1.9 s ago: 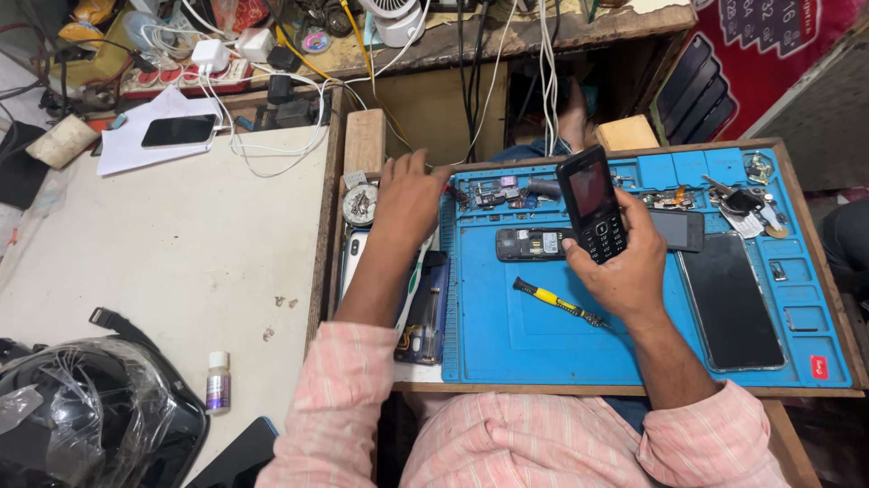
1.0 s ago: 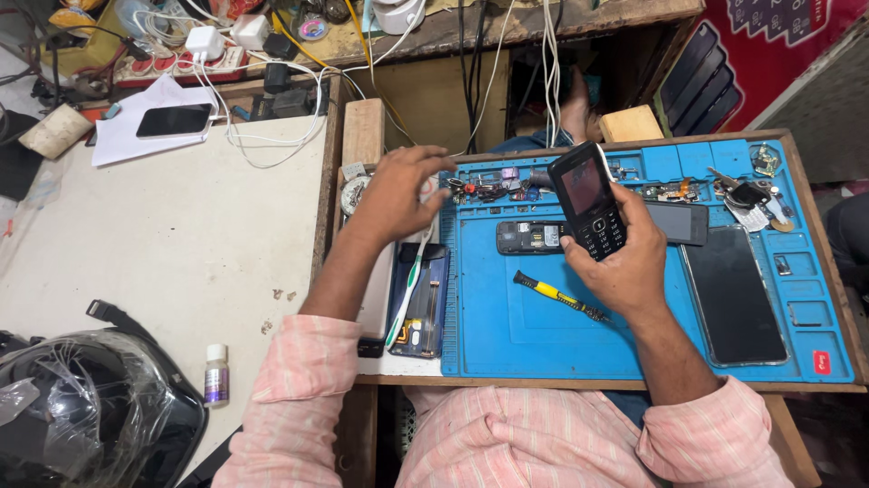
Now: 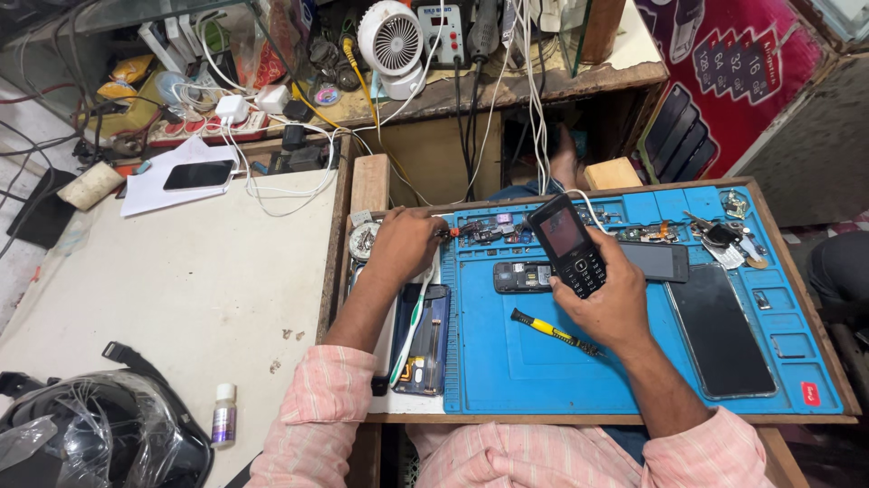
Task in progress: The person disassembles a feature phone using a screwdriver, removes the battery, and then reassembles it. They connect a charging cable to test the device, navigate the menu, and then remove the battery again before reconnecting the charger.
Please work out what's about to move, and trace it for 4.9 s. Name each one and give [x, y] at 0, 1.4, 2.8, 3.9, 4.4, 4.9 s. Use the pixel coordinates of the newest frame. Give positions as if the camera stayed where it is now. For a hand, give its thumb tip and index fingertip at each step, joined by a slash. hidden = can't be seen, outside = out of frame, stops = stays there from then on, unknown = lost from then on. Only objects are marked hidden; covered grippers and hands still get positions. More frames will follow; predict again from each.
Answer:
black feature phone: [568, 245] [559, 242] [511, 240] [550, 253] stops
white charging cable: [578, 195] [573, 191] [507, 183] [512, 193] stops
red and black test clip leads: [458, 232] [476, 215] stops
left hand: [438, 238]/[443, 225] [534, 255]/[525, 208] [509, 248]/[498, 205] [549, 270]/[540, 236] [539, 269]/[535, 230] [543, 271]/[534, 231]
right hand: [555, 280]/[578, 230] [545, 272]/[574, 216] [551, 306]/[534, 289] [565, 279]/[567, 265] [570, 270]/[570, 255] [570, 271]/[570, 258]

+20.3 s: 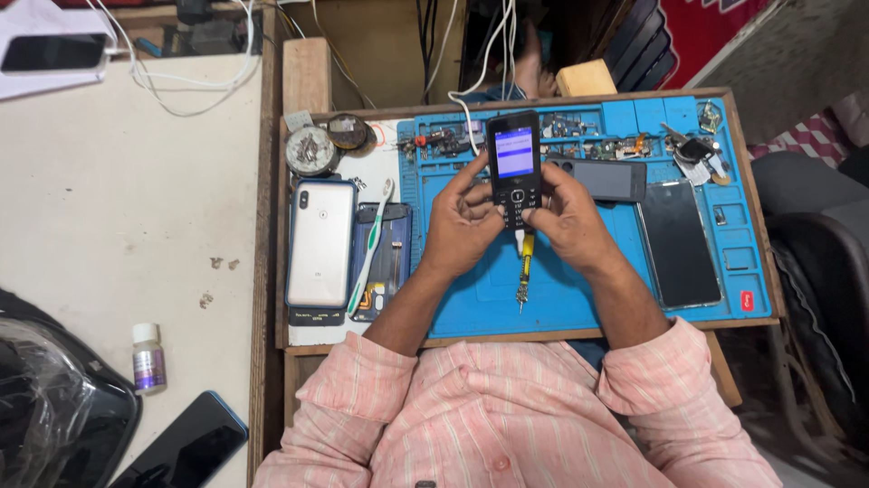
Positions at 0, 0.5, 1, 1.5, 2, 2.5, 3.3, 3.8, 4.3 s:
left hand: [504, 210]/[487, 151] [503, 210]/[485, 151] [508, 211]/[492, 149] [506, 211]/[490, 146] [507, 209]/[489, 144] [507, 208]/[487, 142] [510, 217]/[485, 143] [495, 191]/[490, 150] [495, 192]/[489, 149]

